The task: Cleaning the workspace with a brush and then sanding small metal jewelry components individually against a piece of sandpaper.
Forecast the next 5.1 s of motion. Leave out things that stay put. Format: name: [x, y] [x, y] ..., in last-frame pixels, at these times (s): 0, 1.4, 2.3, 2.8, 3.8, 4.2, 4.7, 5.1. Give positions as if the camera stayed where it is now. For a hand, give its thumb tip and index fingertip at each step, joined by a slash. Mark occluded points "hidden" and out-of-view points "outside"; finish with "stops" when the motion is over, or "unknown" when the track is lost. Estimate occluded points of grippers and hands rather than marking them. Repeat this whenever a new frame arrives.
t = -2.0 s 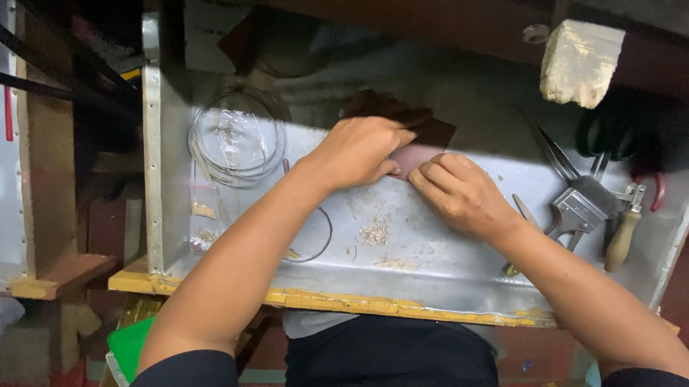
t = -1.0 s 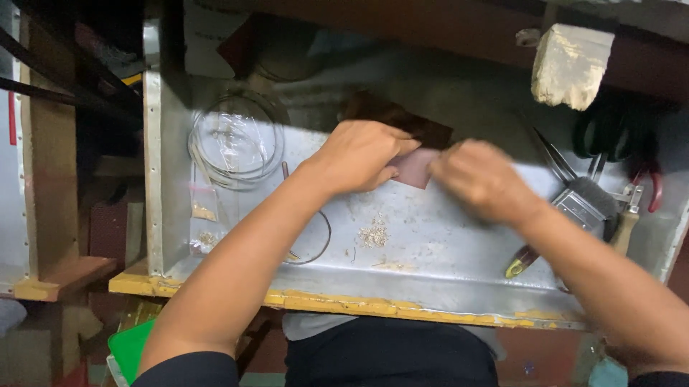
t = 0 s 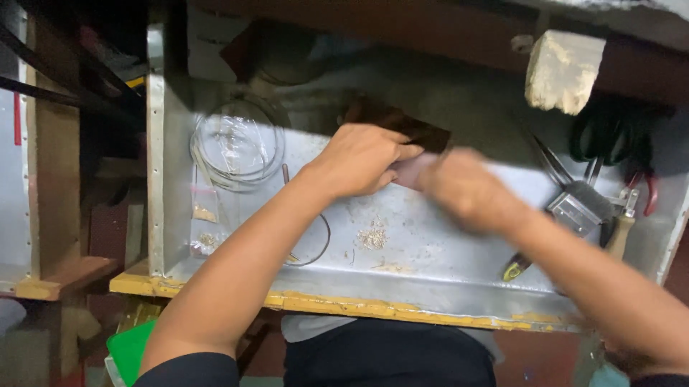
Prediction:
reddish-brown sandpaper sheet: [402, 141] [399, 133] [403, 118] [404, 133] [405, 141] stops
left hand: [391, 176]/[416, 151] [393, 172]/[412, 148] [407, 146]/[403, 141] [403, 174]/[403, 161] [401, 179]/[412, 155] [399, 181]/[410, 160] stops
right hand: [433, 189]/[431, 193] [423, 203]/[409, 193] [442, 168]/[445, 167] [432, 181]/[430, 177] [428, 184]/[427, 184] [425, 202]/[430, 203] [424, 196]/[420, 194] [450, 166]/[443, 164]

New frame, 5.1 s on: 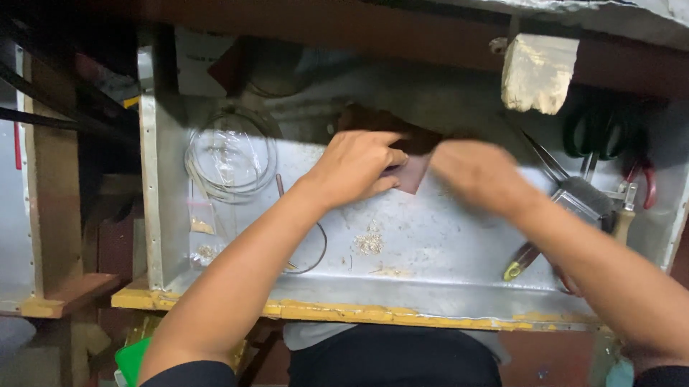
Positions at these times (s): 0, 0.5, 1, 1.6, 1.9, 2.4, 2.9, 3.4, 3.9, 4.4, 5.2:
left hand: [393, 183]/[400, 166] [392, 184]/[400, 165] [392, 183]/[399, 165] [394, 184]/[400, 164] [394, 180]/[397, 164] [393, 178]/[401, 162] [391, 182]/[402, 161] [389, 185]/[398, 153] [385, 180]/[394, 152] [383, 179]/[395, 157] [378, 179]/[379, 159]
right hand: [445, 166]/[438, 164] [429, 190]/[427, 186] [419, 204]/[413, 206] [444, 183]/[445, 182] [499, 156]/[511, 177] [378, 223]/[384, 223] [422, 166]/[421, 171] [415, 176]/[418, 177] [419, 184]/[420, 185] [402, 201]/[406, 201] [404, 199]/[403, 201]

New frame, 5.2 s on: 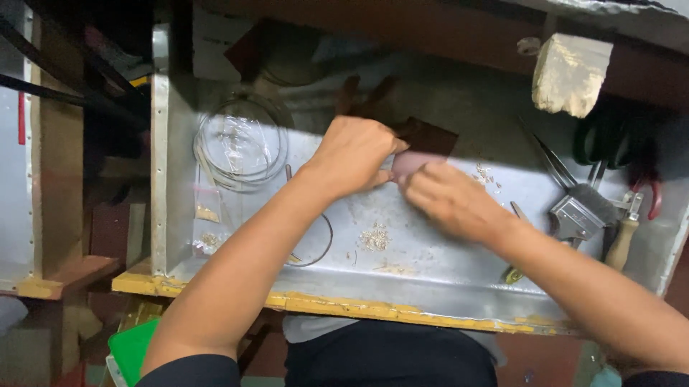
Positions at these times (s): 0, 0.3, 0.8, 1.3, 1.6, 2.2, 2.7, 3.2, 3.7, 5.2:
tiny silver jewelry component: hidden hidden hidden [432, 156] hidden hidden hidden hidden [433, 178] hidden
left hand: [389, 176]/[391, 156] [387, 177]/[390, 156] [388, 178]/[395, 153] [403, 174]/[415, 160] [408, 174]/[417, 162] [406, 171]/[422, 161] [412, 179]/[425, 163] stops
right hand: [413, 198]/[410, 200] [409, 197]/[412, 198] [436, 166]/[431, 170] [442, 166]/[438, 172] [453, 166]/[452, 172] [453, 182]/[455, 185] [437, 186]/[436, 184] [435, 177]/[436, 179] [442, 184]/[442, 185] [451, 173]/[455, 184]

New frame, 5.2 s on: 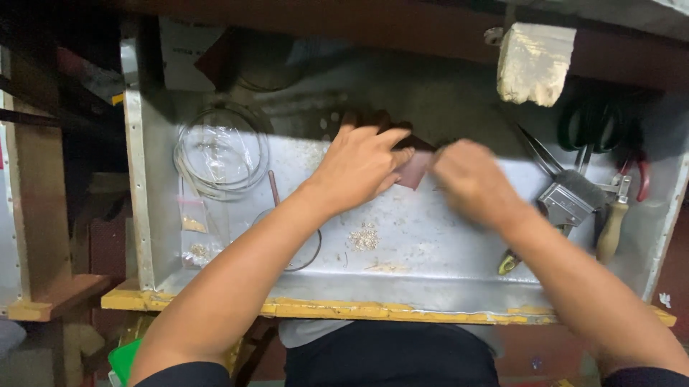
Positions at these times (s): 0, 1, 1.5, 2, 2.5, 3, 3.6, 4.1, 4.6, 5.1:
reddish-brown sandpaper sheet: [396, 152] [381, 152] [382, 153] [384, 153] [383, 153] [382, 153] [391, 153] stops
tiny silver jewelry component: hidden hidden hidden hidden hidden hidden [410, 178] [410, 177] [425, 153] hidden
left hand: [393, 177]/[406, 158] [378, 171]/[401, 147] [379, 173]/[401, 151] [379, 171]/[398, 152] [385, 170]/[404, 154] [383, 170]/[402, 157] [391, 177]/[408, 155] stops
right hand: [437, 168]/[442, 179] [421, 177]/[422, 178] [442, 165]/[442, 174] [465, 164]/[469, 167] [412, 204]/[412, 200] [372, 231]/[379, 229] [413, 172]/[417, 175] [416, 188]/[418, 188] [430, 169]/[433, 166] [428, 176]/[429, 173]

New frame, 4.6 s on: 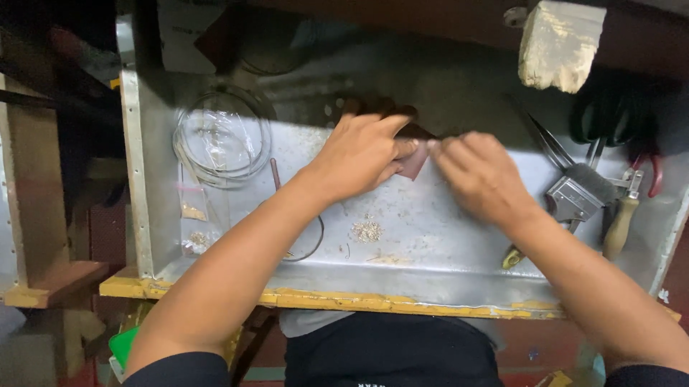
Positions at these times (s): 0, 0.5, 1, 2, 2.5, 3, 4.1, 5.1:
tiny silver jewelry component: [432, 143] hidden hidden [428, 149] [422, 156] [417, 163] hidden hidden
right hand: [437, 160]/[440, 157] [435, 167]/[435, 163] [433, 162]/[436, 159] [437, 164]/[430, 161] [420, 158]/[424, 161] [426, 174]/[424, 174] [436, 156]/[440, 164] [438, 156]/[441, 161]

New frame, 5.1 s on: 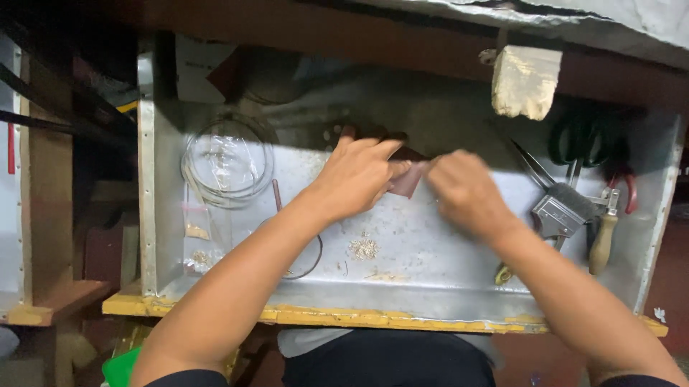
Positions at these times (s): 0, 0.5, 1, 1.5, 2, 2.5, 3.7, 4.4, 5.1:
tiny silver jewelry component: hidden hidden hidden hidden hidden [411, 189] [424, 165] [419, 173] [414, 180]
right hand: [430, 177]/[433, 183] [415, 209]/[409, 208] [473, 172]/[473, 173] [377, 233]/[386, 232] [409, 201]/[410, 197] [418, 197]/[417, 196] [428, 176]/[428, 175] [423, 197]/[422, 198] [417, 181]/[419, 180]

